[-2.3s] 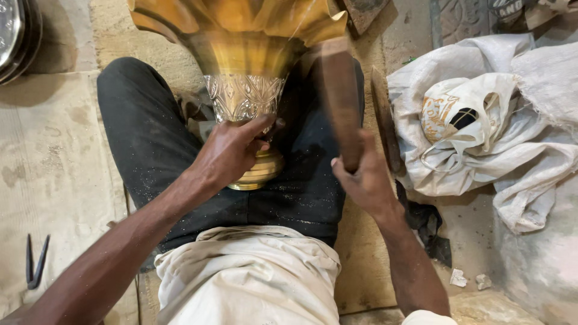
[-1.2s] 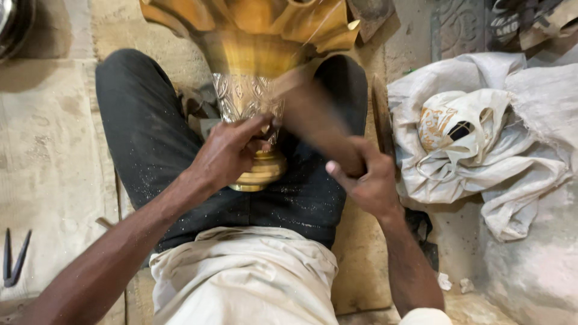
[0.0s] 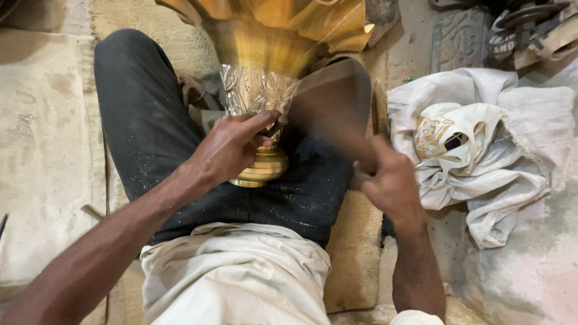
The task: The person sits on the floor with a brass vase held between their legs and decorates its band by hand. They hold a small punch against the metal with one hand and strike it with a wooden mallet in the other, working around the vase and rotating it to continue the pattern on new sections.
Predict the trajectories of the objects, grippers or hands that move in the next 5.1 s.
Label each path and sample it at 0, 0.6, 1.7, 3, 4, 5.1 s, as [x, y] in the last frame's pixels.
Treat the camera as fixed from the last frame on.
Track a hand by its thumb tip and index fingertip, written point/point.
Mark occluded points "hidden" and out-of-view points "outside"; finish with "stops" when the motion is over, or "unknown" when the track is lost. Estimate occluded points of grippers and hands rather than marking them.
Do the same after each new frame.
brass vase with fluted rim: [262, 70] [267, 64] [279, 54] [287, 50] stops
wooden mallet stick: [336, 125] [354, 114] [347, 120] [361, 120] [373, 99] [370, 94]
small metal punch: [274, 125] [277, 125] [284, 121] [289, 120] [289, 112] [269, 116]
left hand: [266, 138]/[279, 119] [264, 137]/[281, 111] [269, 134]/[292, 111] [279, 128]/[295, 108] [275, 126]/[292, 97] [282, 127]/[282, 105]
right hand: [361, 163]/[364, 151] [361, 155]/[373, 133] [383, 152]/[383, 122] [407, 148]/[391, 107] [396, 115]/[396, 101] [415, 101]/[412, 93]

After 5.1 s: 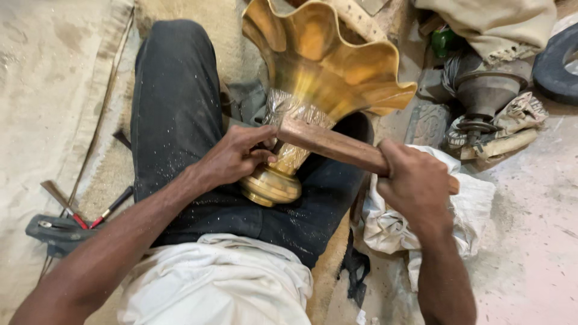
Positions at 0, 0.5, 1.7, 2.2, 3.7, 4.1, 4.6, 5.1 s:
brass vase with fluted rim: [304, 96] [306, 94] [308, 92] [304, 99] [318, 100] [282, 93] stops
wooden mallet stick: [354, 152] [351, 144] [345, 95] [315, 134] [342, 156] [356, 165] [331, 161] [324, 143]
small metal punch: [271, 144] [266, 141] [260, 132] [242, 132] hidden [276, 123] [289, 145] [288, 144]
left hand: [279, 157]/[286, 139] [277, 154]/[283, 135] [267, 148]/[270, 126] [258, 147]/[260, 124] [376, 56]/[367, 23] [276, 148]/[276, 135] [281, 156]/[296, 141] [275, 155]/[297, 135]
right hand: [386, 169]/[386, 163] [380, 160]/[384, 152] [370, 143]/[368, 123] [368, 169]/[370, 156] [328, 156]/[329, 140] [329, 186]/[344, 175] [321, 200]/[345, 172] [325, 182]/[347, 155]

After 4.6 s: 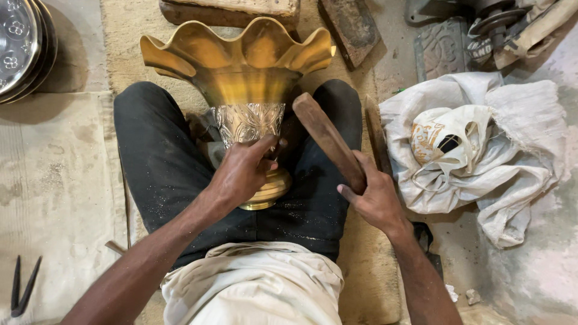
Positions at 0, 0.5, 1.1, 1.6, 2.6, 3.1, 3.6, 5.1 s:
brass vase with fluted rim: [247, 104] [244, 104] [246, 103] [247, 104] [249, 103] [251, 102] [252, 103] [261, 103]
wooden mallet stick: [331, 144] [310, 132] [319, 114] [315, 119] [304, 145] [305, 143] [313, 139] [349, 106]
small metal punch: [275, 149] [275, 149] [275, 150] [273, 151] [265, 158] [267, 155] [269, 154] [278, 153]
left hand: [273, 163]/[280, 142] [267, 163]/[278, 137] [264, 166]/[279, 138] [262, 167]/[275, 139] stops
right hand: [337, 187]/[351, 150] [329, 168]/[337, 134] [328, 163]/[338, 133] [330, 167]/[342, 139] [349, 172]/[345, 150] [346, 162]/[342, 148] [334, 163]/[339, 146] [335, 155]/[346, 149]

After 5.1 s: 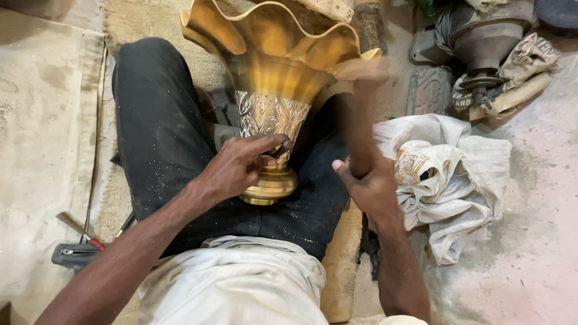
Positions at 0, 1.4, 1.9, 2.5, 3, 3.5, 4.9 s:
wooden mallet stick: [363, 122] [340, 126] [314, 142] [320, 134] [326, 110] [320, 105] [307, 171]
small metal punch: [280, 149] [276, 148] [270, 151] [267, 144] [264, 142] [260, 142] [168, 13]
left hand: [258, 164]/[280, 141] [267, 160]/[278, 144] [265, 159]/[275, 142] [265, 158]/[273, 143] [263, 158]/[268, 140] [261, 158]/[265, 140] [187, 17]/[185, 21]
right hand: [339, 164]/[350, 160] [340, 165]/[354, 157] [361, 172]/[361, 156] [352, 158]/[347, 135] [333, 148]/[344, 133] [332, 149]/[345, 130] [299, 226]/[304, 199]

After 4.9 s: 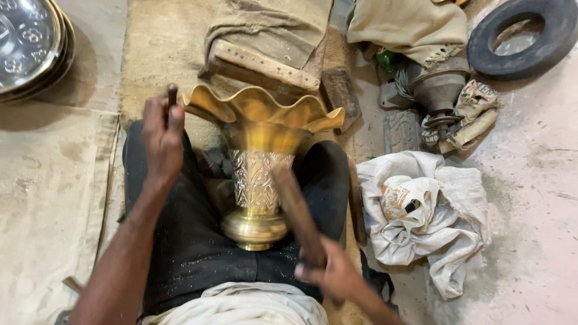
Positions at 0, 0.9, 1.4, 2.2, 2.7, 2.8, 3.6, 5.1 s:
brass vase with fluted rim: [262, 158] [271, 157] [264, 150] [265, 152] [263, 151] [265, 150] [268, 149] [270, 147]
wooden mallet stick: [298, 218] [304, 252] [336, 198] [330, 175] [306, 178] [297, 193] [329, 182] [353, 165]
small metal punch: [172, 101] [226, 157] [251, 182] [273, 198] [272, 198] [265, 202] [272, 197] [271, 194]
left hand: [187, 102]/[185, 104] [293, 94]/[280, 88] [256, 204]/[256, 189] [265, 210]/[280, 186] [261, 209]/[273, 192] [261, 208]/[273, 193] [254, 209]/[277, 188] [258, 206]/[275, 186]
right hand: [295, 273]/[298, 245] [286, 281]/[286, 267] [322, 242]/[339, 222] [317, 215]/[331, 191] [327, 225]/[325, 193] [331, 224]/[329, 193] [327, 212]/[337, 194] [334, 208]/[337, 195]

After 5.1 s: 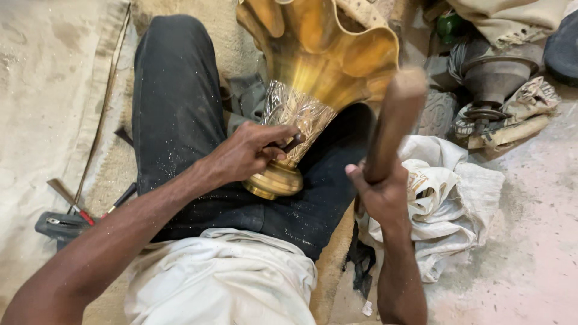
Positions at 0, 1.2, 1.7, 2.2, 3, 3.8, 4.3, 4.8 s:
brass vase with fluted rim: [305, 88] [308, 90] [309, 89] [307, 89] [307, 92] [313, 102] [306, 99] [295, 93]
wooden mallet stick: [392, 134] [380, 121] [352, 116] [339, 116] [329, 101] [322, 198] [328, 193] [353, 158]
small metal punch: [293, 143] [287, 139] [282, 135] [277, 134] [258, 133] outside outside [284, 143]
left hand: [274, 153]/[299, 134] [283, 151]/[298, 129] [281, 149]/[293, 128] [278, 149]/[289, 124] [270, 146]/[276, 125] outside [283, 41]/[267, 29] [271, 156]/[289, 142]
right hand: [356, 174]/[363, 161] [360, 161]/[367, 153] [358, 155]/[366, 140] [359, 150]/[368, 139] [355, 159]/[357, 142] [291, 227]/[296, 203] [298, 213]/[303, 200] [336, 196]/[361, 177]

